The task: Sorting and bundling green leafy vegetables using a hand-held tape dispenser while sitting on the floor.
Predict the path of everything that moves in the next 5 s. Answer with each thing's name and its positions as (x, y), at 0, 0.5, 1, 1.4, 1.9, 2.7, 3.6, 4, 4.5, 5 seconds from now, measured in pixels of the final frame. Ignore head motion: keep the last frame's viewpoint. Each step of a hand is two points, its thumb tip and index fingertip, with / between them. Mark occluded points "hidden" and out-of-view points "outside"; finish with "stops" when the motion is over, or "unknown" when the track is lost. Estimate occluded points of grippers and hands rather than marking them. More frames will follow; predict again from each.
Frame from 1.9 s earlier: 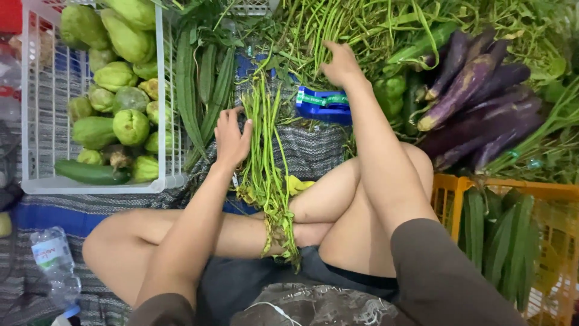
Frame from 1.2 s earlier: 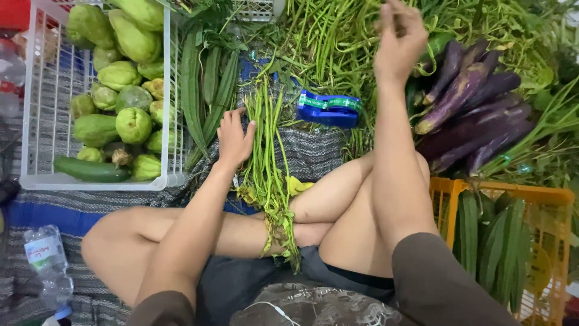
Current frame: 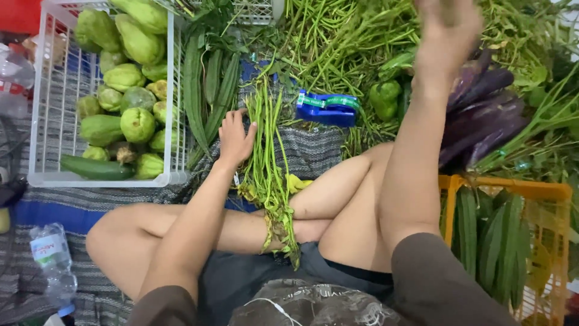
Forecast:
single water spinach stem: hidden (384, 33) (272, 99) (283, 135) (276, 145) hidden hidden hidden hidden hidden
single water spinach stem: hidden hidden hidden hidden hidden (279, 80) (295, 88) (283, 125) hidden hidden
left hand: (254, 125)/(245, 111) (256, 125)/(247, 112) (271, 123)/(283, 121) (282, 159)/(289, 165) (267, 170)/(265, 181) (254, 124)/(247, 95) (269, 148)/(278, 161) (270, 175)/(272, 181) (261, 142)/(261, 152) (257, 132)/(257, 135)
right hand: (427, 6)/outside (504, 9)/outside (286, 83)/(274, 74) (293, 71)/(289, 67) (327, 70)/(313, 52) (274, 105)/(271, 106) (328, 56)/(322, 54) (291, 77)/(290, 65) (331, 80)/(307, 70) (324, 41)/(320, 36)

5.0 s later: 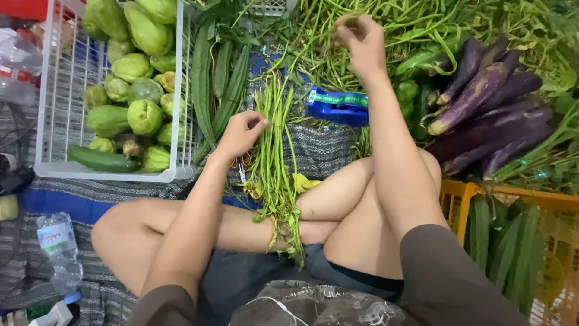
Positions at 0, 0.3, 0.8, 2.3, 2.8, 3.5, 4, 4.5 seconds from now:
single water spinach stem: (317, 41) (304, 66) (285, 115) hidden hidden hidden hidden hidden
left hand: (265, 124)/(265, 127) (271, 124)/(262, 85) (268, 125)/(277, 117) (269, 118)/(253, 112) (262, 115)/(265, 105) (278, 128)/(265, 105) (267, 121)/(251, 105) (261, 123)/(256, 112)
right hand: (338, 31)/(335, 25) (338, 35)/(331, 32) (299, 70)/(299, 63) (272, 123)/(264, 88) (268, 105)/(264, 105) (282, 88)/(290, 79) (272, 100)/(270, 90) (347, 47)/(339, 38)

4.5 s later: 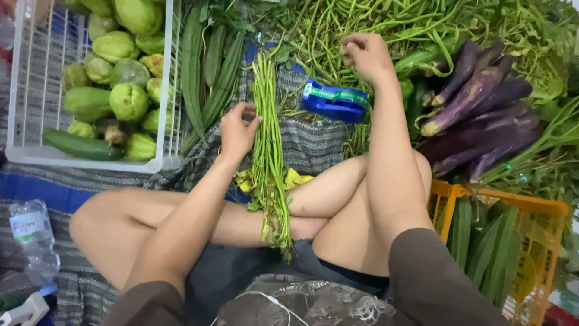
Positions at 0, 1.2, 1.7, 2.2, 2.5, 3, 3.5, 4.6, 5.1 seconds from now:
bunch of water spinach stems: (270, 152) (270, 152) (270, 152) (270, 152) (270, 152) (270, 152) (270, 152) (270, 152) (271, 171)
single water spinach stem: hidden hidden hidden hidden (324, 22) (309, 62) (301, 77) (288, 104) hidden
left hand: (259, 120)/(254, 108) (262, 124)/(261, 112) (266, 125)/(262, 115) (266, 125)/(263, 114) (264, 126)/(261, 115) (214, 84)/(208, 60) (175, 75)/(170, 54) (78, 177)/(88, 125) (284, 160)/(286, 161)
right hand: (349, 48)/(342, 38) (363, 45)/(355, 29) (350, 54)/(350, 47) (354, 43)/(355, 40) (356, 19)/(351, 18) (334, 53)/(331, 51) (329, 61)/(327, 58) (306, 69)/(307, 67) (274, 107)/(256, 91)

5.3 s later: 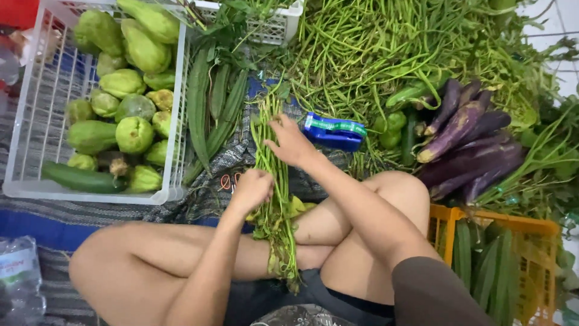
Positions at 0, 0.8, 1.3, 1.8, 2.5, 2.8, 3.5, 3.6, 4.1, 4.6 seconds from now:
bunch of water spinach stems: (275, 188) (282, 176) (291, 178) (299, 184) (296, 175) (300, 171) (292, 183) (284, 179) (274, 175) (274, 185)
left hand: (270, 176)/(275, 186) (287, 147)/(284, 131) (283, 143)/(281, 132) (248, 131)/(226, 120) (294, 136)/(290, 117) (308, 145)/(293, 129) (302, 202)/(288, 210) (288, 193)/(269, 195) (273, 139)/(259, 127) (282, 154)/(274, 145)
right hand: (266, 139)/(267, 120) (279, 120)/(286, 111) (291, 122)/(296, 110) (308, 111)/(309, 113) (287, 114)/(294, 113) (310, 91)/(313, 101) (271, 120)/(276, 126) (262, 125)/(270, 129) (265, 129)/(266, 119) (304, 66)/(304, 63)

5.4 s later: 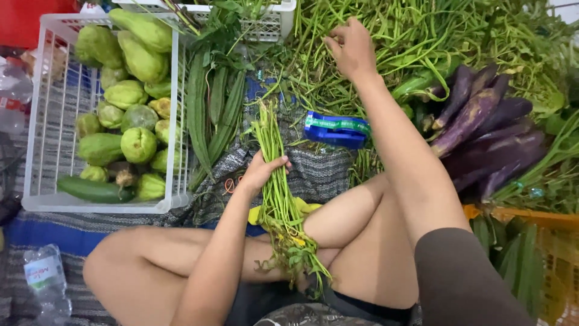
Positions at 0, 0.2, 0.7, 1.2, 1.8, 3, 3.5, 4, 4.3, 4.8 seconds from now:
bunch of water spinach stems: (278, 188) (277, 192) (278, 199) (281, 199) (275, 194) (294, 204) stops
blue tape dispenser: (336, 130) (336, 130) (336, 130) (336, 130) (336, 130) (329, 130) (330, 134) (320, 132) stops
single water spinach stem: hidden (321, 48) (287, 142) hidden hidden hidden hidden hidden hidden hidden
left hand: (284, 159)/(281, 153) (268, 140)/(276, 140) (255, 130)/(277, 132) (276, 141)/(281, 134) (280, 157)/(261, 144) (307, 128)/(308, 117) (299, 126)/(295, 129) (277, 135)/(274, 138) (272, 134)/(268, 137) (278, 127)/(268, 136)
right hand: (326, 38)/(329, 42) (323, 30)/(321, 39) (285, 126)/(284, 130) (279, 149)/(282, 151) (333, 122)/(328, 115) (339, 141)/(338, 112) (329, 130)/(332, 112) (318, 123)/(324, 114) stops

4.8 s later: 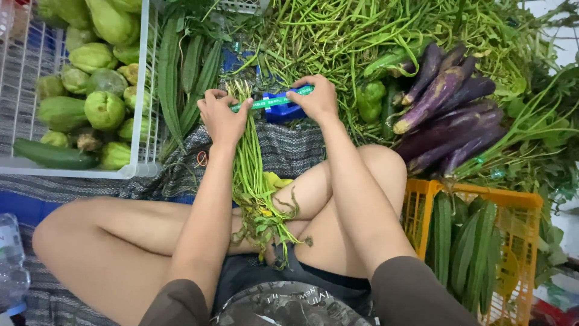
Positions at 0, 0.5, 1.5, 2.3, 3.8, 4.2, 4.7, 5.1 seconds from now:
blue tape dispenser: (287, 104) (295, 101) (311, 93) (310, 93) (335, 97) stops
strip of green printed tape: (252, 105) (253, 98) (270, 95) (269, 97) (283, 97) (283, 121) (278, 127) (277, 121)
left hand: (247, 99)/(237, 109) (250, 91)/(242, 103) (268, 91)/(258, 100) (276, 90)/(262, 104) (271, 112)/(274, 103) (270, 135)/(273, 129) (268, 143)/(270, 131) (264, 139)/(266, 128)
right hand: (288, 95)/(296, 89) (303, 112)/(304, 86) (315, 85)/(322, 78) (313, 89)/(324, 79) (298, 90)/(287, 96) (290, 105)/(292, 106) (286, 112)/(287, 110) (287, 105)/(288, 104)

